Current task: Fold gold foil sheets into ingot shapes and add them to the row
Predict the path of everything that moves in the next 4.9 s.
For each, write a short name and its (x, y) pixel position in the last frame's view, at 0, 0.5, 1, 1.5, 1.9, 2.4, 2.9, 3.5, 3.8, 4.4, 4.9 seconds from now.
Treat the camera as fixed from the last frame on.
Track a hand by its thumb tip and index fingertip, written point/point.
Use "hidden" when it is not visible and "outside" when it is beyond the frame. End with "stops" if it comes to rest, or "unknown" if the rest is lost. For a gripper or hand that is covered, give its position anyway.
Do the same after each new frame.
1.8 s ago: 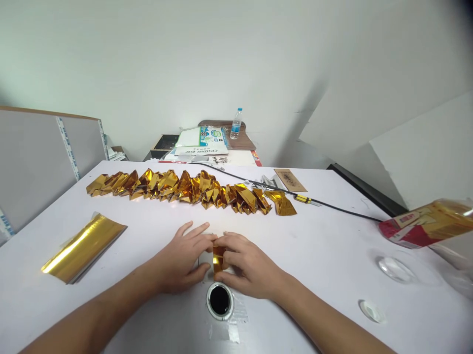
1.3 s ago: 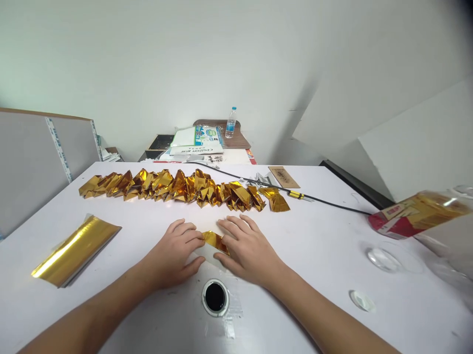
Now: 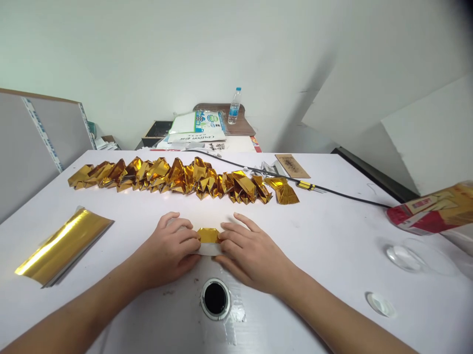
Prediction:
left hand: (196, 247)/(197, 251) (196, 241)/(192, 248) (199, 239)/(187, 248) (199, 238)/(189, 247) (201, 239)/(205, 238) (196, 250)/(207, 249) (194, 255)/(209, 251) (197, 250)/(203, 252) (194, 247)/(201, 252) (186, 244)/(189, 252) (202, 253)/(207, 250)
right hand: (215, 256)/(221, 255) (222, 243)/(223, 247) (223, 241)/(224, 246) (225, 239)/(227, 244) (224, 243)/(213, 245) (222, 246)/(212, 247) (227, 251)/(211, 248) (229, 253)/(217, 253) (230, 251)/(220, 252) (237, 249)/(226, 254) (231, 238)/(226, 232)

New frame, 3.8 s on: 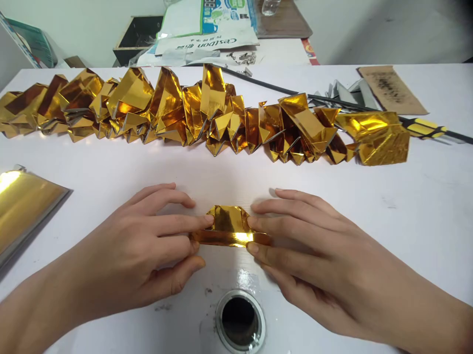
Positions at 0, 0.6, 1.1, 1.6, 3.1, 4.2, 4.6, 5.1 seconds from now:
folded gold foil ingot: (229, 226) (228, 227) (232, 224) (227, 227) (228, 233) (228, 239) (228, 241) (230, 237)
left hand: (196, 250)/(208, 254) (182, 239)/(187, 251) (211, 259)/(220, 252) (224, 268)/(221, 260) (208, 283)/(230, 277) (212, 303)/(236, 309) (225, 321)/(241, 307) (220, 302)/(238, 293)
right hand: (265, 258)/(243, 254) (276, 251)/(255, 258) (264, 229)/(253, 215) (225, 285)/(220, 250) (243, 264)/(235, 269) (243, 262)/(253, 278) (246, 263)/(244, 268) (256, 262)/(235, 257)

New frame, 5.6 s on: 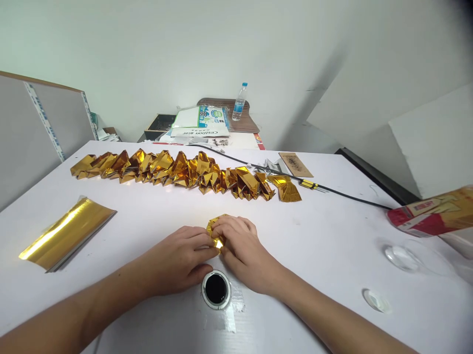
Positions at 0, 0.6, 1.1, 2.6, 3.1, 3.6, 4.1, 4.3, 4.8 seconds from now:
folded gold foil ingot: (216, 234) (210, 238) (206, 231) (214, 228) stops
left hand: (210, 267)/(220, 259) (200, 251)/(196, 258) (192, 232)/(196, 237) (212, 242)/(216, 244) (210, 244)/(215, 247) (207, 242)/(212, 248) (203, 245)/(206, 248) (203, 245)/(206, 247) (199, 237)/(210, 233)
right hand: (232, 250)/(214, 245) (227, 238)/(216, 240) (219, 249)/(215, 246) (220, 247)/(216, 247) (225, 246)/(214, 246) (226, 249)/(212, 252) (224, 252)/(210, 252) (223, 253)/(209, 252) (216, 247)/(218, 249)

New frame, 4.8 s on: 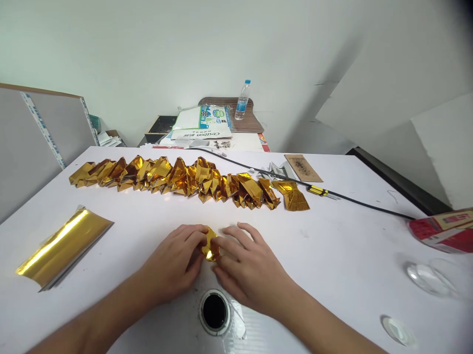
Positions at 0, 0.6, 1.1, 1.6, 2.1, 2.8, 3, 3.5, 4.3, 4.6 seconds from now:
left hand: (198, 253)/(209, 249) (193, 241)/(195, 247) (197, 249)/(200, 253) (199, 250)/(198, 252) (195, 250)/(197, 253) (195, 247)/(200, 248) (194, 245)/(198, 246) (194, 240)/(196, 241) (196, 236)/(193, 244) (196, 236)/(192, 247)
right hand: (215, 265)/(218, 266) (226, 249)/(226, 247) (223, 247)/(224, 249) (228, 241)/(223, 245) (225, 244)/(225, 247) (231, 247)/(233, 252) (231, 246)/(232, 251) (229, 244)/(232, 247) (232, 235)/(230, 241) (229, 232)/(236, 247)

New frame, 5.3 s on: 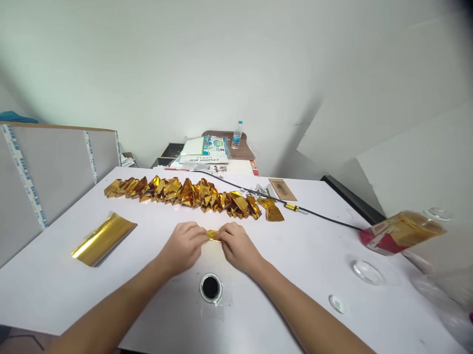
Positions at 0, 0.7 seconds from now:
right hand: (223, 237)/(214, 238) (214, 244)/(209, 238)

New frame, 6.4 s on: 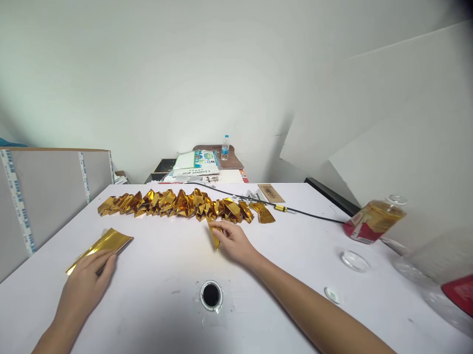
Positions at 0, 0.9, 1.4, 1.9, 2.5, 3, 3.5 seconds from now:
gold foil sheet: (102, 250) (204, 251) (209, 246) (210, 239) (207, 239) (209, 242) (209, 243)
left hand: (113, 259)/(114, 258) (199, 238)/(194, 240) (203, 240)/(201, 239) (192, 239)/(194, 230) (199, 239)/(196, 241) (197, 238)/(196, 235) (196, 236)/(194, 236)
right hand: (213, 230)/(206, 226) (221, 230)/(218, 249) (217, 242)/(213, 238) (220, 249)/(213, 235) (219, 238)/(217, 241) (221, 235)/(222, 241) (220, 237)/(223, 237)

